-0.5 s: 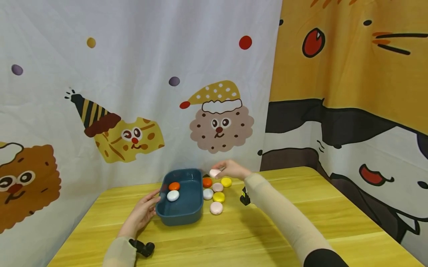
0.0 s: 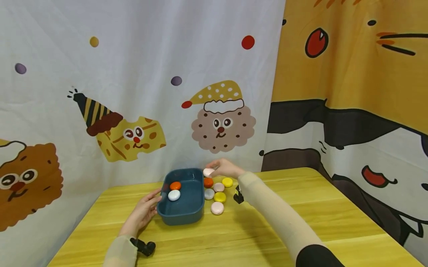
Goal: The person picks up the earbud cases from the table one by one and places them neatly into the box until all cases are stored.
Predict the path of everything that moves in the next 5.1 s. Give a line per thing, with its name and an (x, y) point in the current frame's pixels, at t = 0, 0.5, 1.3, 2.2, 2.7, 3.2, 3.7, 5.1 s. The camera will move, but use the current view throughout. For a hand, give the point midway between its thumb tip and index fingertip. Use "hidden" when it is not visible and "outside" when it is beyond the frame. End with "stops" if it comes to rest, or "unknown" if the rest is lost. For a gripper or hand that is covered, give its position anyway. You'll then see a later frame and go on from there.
pale pink earbud case: (209, 172) (201, 175) (191, 176) (183, 177) (183, 180) (184, 181) (185, 187) (185, 187)
right hand: (207, 174) (200, 175) (190, 176) (182, 178) (183, 180) (183, 182) (183, 182) (220, 181)

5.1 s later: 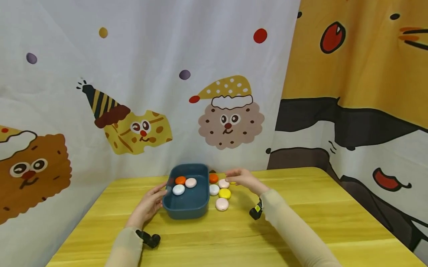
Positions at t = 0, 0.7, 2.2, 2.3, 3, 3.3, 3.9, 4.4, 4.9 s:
pale pink earbud case: (222, 204) (222, 204) (222, 205) (222, 204) (227, 196) (229, 191) (231, 183) (230, 178) (230, 174)
right hand: (226, 178) (223, 196) (221, 206) (221, 205) (226, 198) (228, 193) (229, 184) (228, 180) (228, 176)

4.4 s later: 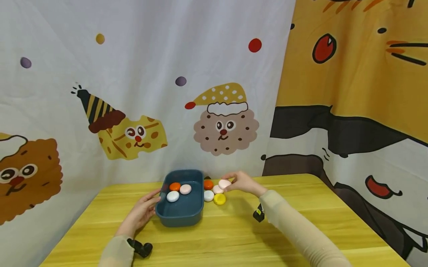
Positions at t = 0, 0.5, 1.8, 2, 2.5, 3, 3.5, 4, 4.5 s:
pale pink earbud case: (225, 184) (225, 180) (217, 173) (215, 174) (210, 173) (204, 172) (200, 174) (198, 174) (196, 175)
right hand: (223, 186) (223, 181) (216, 176) (214, 176) (209, 174) (203, 174) (199, 175) (197, 175) (195, 177)

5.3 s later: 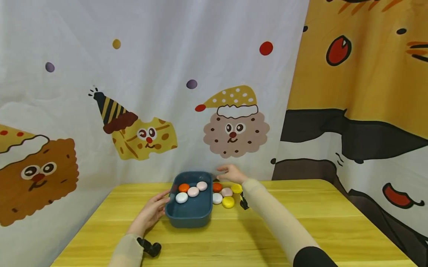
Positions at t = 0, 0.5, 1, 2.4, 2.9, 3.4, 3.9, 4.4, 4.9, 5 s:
yellow earbud case: (236, 188) (236, 188) (236, 188) (236, 187) (236, 187) (236, 188) (237, 186) (239, 180) (240, 174) (240, 173)
right hand: (218, 174) (233, 177) (238, 182) (235, 188) (235, 189) (236, 189) (235, 187) (238, 181) (239, 175) (238, 174)

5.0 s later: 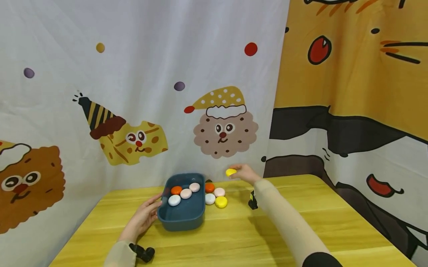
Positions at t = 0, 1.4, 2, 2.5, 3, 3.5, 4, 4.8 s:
yellow earbud case: (231, 172) (228, 162) (217, 164) (209, 169) (203, 173) (199, 177) (198, 180) (197, 182)
right hand: (230, 173) (227, 163) (216, 165) (207, 170) (201, 174) (196, 179) (196, 183) (195, 184)

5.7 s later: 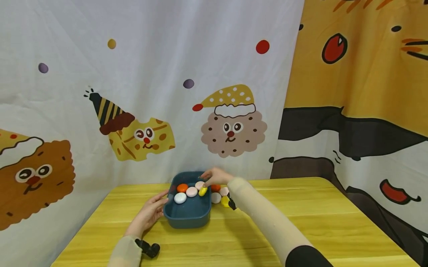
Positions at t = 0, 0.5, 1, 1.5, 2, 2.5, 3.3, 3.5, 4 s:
right hand: (202, 183) (211, 180) (220, 181) (228, 190) (227, 195) (225, 199) stops

